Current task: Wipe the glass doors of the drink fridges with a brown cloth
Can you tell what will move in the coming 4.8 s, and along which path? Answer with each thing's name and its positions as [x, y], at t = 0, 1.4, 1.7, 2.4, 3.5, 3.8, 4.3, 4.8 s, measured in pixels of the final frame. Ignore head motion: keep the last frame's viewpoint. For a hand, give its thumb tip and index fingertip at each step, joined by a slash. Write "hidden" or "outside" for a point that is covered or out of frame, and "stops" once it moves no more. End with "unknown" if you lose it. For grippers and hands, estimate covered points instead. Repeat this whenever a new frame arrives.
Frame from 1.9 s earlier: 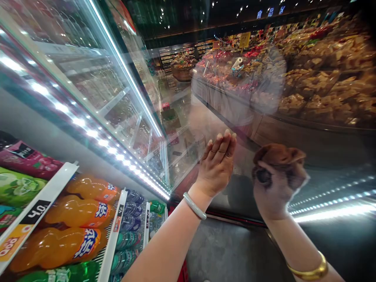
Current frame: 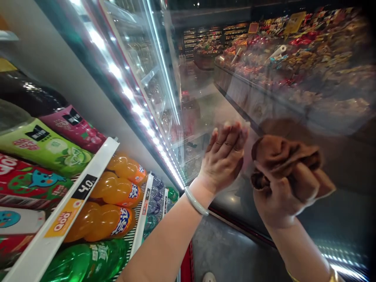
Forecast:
brown cloth: [288, 163] [214, 146] [204, 144] [184, 140] [204, 171] [215, 174] [243, 189] [271, 203]
glass fridge door: [258, 121] [217, 134] [211, 135] [217, 130] [247, 125] [254, 130] [276, 131] [304, 135]
left hand: [237, 153]/[245, 131] [197, 148]/[203, 131] [188, 148]/[185, 132] [173, 152]/[170, 137] [203, 174]/[199, 161] [212, 175]/[207, 163] [236, 184]/[233, 174] [256, 201]/[265, 191]
right hand: [251, 165]/[252, 162] [210, 157]/[206, 154] unknown

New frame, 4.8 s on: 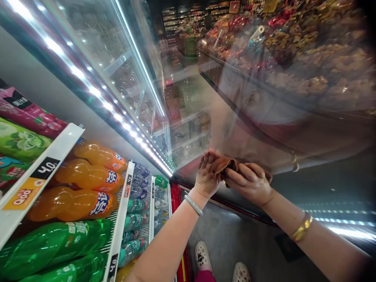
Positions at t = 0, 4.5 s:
glass fridge door: [247, 106] [298, 199]
left hand: [218, 169]/[218, 157] [301, 220]/[326, 227]

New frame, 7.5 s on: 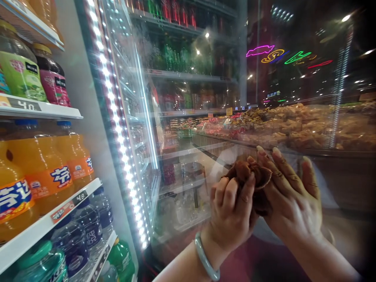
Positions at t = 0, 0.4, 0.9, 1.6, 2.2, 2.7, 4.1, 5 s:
brown cloth: [251, 180] [243, 186] [215, 182] [210, 191] [177, 183] [160, 177] [152, 191] [169, 213]
glass fridge door: [247, 133] [243, 140] [232, 145] [217, 154] [202, 157] [189, 166] [183, 171] [186, 182]
left hand: [253, 198]/[247, 171] [244, 194]/[237, 175] [213, 185]/[211, 174] [203, 193]/[202, 185] [179, 186]/[177, 181] [165, 181]/[161, 176] [154, 189]/[150, 186] [169, 213]/[165, 210]
right hand: [259, 185]/[251, 163] [254, 185]/[250, 162] [228, 190]/[221, 171] [222, 190]/[215, 173] [200, 195]/[190, 182] [197, 195]/[188, 182] [169, 190]/[161, 176] [177, 211]/[169, 199]

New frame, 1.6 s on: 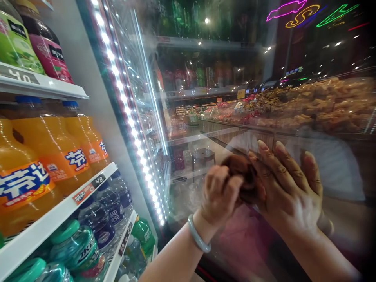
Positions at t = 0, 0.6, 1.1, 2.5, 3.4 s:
brown cloth: [241, 176] [197, 167] [177, 160] [167, 175] [187, 197]
glass fridge door: [258, 129] [234, 135] [215, 146] [205, 153] [209, 166]
left hand: [231, 177]/[230, 169] [199, 170]/[198, 164] [182, 165]/[178, 159] [169, 173]/[165, 170] [187, 196]/[183, 194]
right hand: [257, 175]/[252, 154] [225, 180]/[215, 165] [221, 180]/[212, 166] [188, 174]/[178, 159] [197, 195]/[189, 184]

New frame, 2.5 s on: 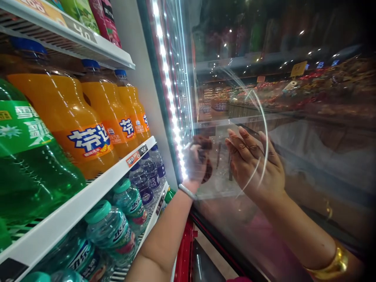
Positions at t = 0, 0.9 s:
brown cloth: [202, 155] [223, 182]
glass fridge door: [273, 133] [276, 150]
left hand: [205, 154]/[200, 150] [222, 181]/[218, 178]
right hand: [234, 158]/[226, 139] [242, 184]/[234, 169]

